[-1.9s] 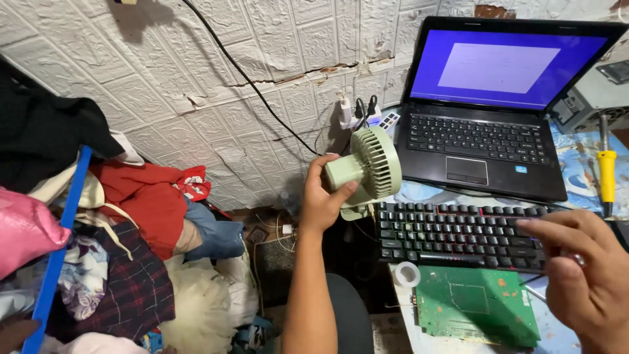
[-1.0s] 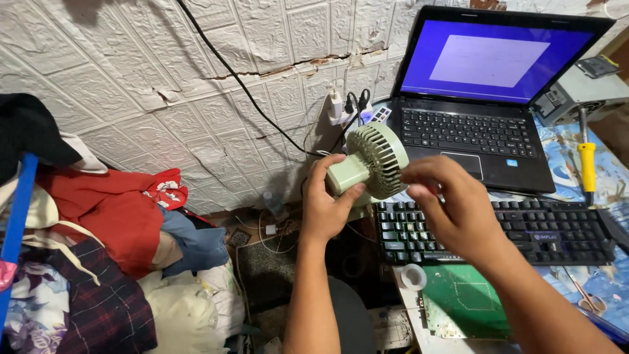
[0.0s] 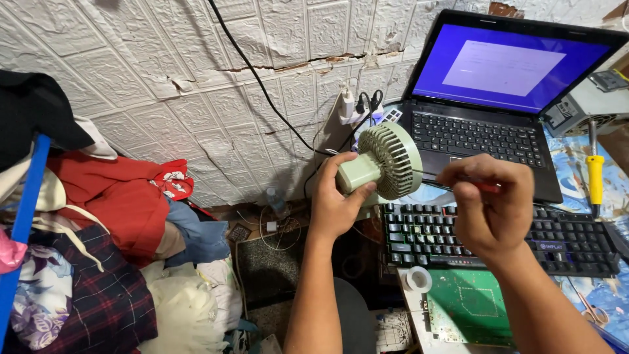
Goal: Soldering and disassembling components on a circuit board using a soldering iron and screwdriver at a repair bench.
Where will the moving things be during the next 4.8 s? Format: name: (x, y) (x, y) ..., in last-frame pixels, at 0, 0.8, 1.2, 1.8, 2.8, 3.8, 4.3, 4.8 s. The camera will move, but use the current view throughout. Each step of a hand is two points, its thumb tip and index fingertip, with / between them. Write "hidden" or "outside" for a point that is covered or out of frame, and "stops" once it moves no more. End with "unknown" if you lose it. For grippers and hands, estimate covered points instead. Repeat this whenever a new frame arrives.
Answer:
small pale green clip fan: (386, 162) (374, 177) (370, 181) (366, 184) (361, 184) (354, 181) (344, 178) (342, 174)
red-handled screwdriver: (474, 184) (620, 282) outside outside outside outside (626, 316) outside
left hand: (372, 183)/(357, 158) (341, 169)/(344, 147) (337, 164)/(346, 143) (340, 157)/(357, 143) (338, 154)/(360, 142) (334, 181)/(336, 173) (334, 193)/(330, 184) (323, 188)/(320, 178)
right hand: (468, 185)/(480, 176) outside/(622, 271) outside outside outside outside outside outside

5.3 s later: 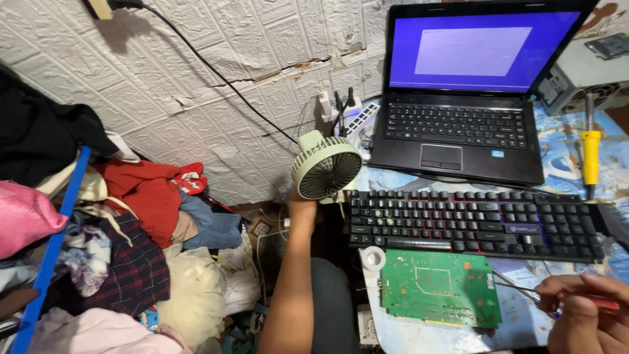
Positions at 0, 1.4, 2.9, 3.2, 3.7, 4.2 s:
small pale green clip fan: (327, 168) (314, 168) stops
red-handled screwdriver: (565, 297) (558, 298) (553, 296) (553, 298) stops
left hand: (283, 177)/(285, 168) (281, 171)/(288, 162) (281, 184)/(283, 173) (271, 200)/(274, 189) (347, 200)/(345, 182) (345, 196)/(347, 180)
right hand: (581, 293)/(588, 278) (574, 297)/(584, 280) (570, 292)/(574, 273) (570, 293)/(574, 277) stops

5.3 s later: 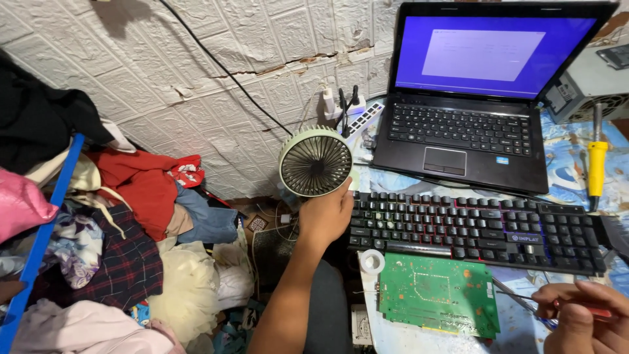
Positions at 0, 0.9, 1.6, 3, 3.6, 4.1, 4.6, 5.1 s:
red-handled screwdriver: (558, 306) (498, 275) (442, 212) (457, 225) (462, 228) stops
left hand: (348, 194)/(350, 178) (482, 280)/(494, 267) (430, 216)/(439, 204) (441, 226)/(454, 217) (446, 229)/(458, 220) stops
right hand: (579, 299)/(582, 284) (520, 305)/(512, 262) (430, 186)/(443, 160) (431, 185)/(447, 156) (426, 184)/(443, 156) (425, 185)/(442, 156) (425, 186)/(441, 158) (426, 185)/(443, 162)

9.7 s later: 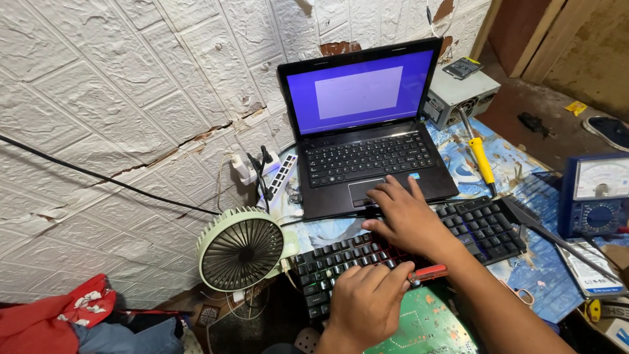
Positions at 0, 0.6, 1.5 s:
red-handled screwdriver: (419, 275) (386, 243) (391, 240)
left hand: (403, 281)/(412, 265) (382, 262)/(381, 241) (376, 270)/(388, 270)
right hand: (363, 224)/(369, 194) (401, 208)/(368, 207) (383, 248)/(367, 218)

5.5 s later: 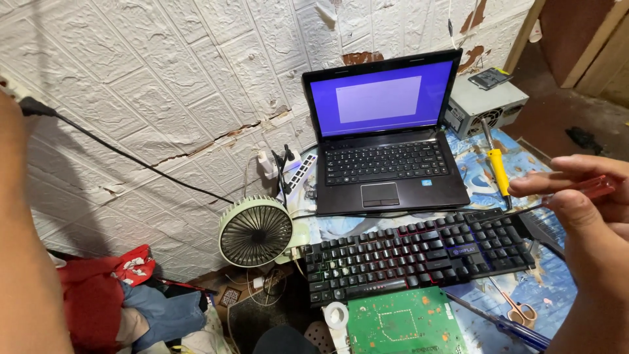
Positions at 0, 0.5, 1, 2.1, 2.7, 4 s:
red-handled screwdriver: (570, 196) (574, 196) (558, 196) (418, 262) (391, 262) (454, 316)
right hand: (565, 186)/(563, 160) (570, 188)/(565, 159) (542, 193)/(537, 167) (407, 278)/(398, 256) (376, 224)/(370, 209) (373, 221)/(379, 194)

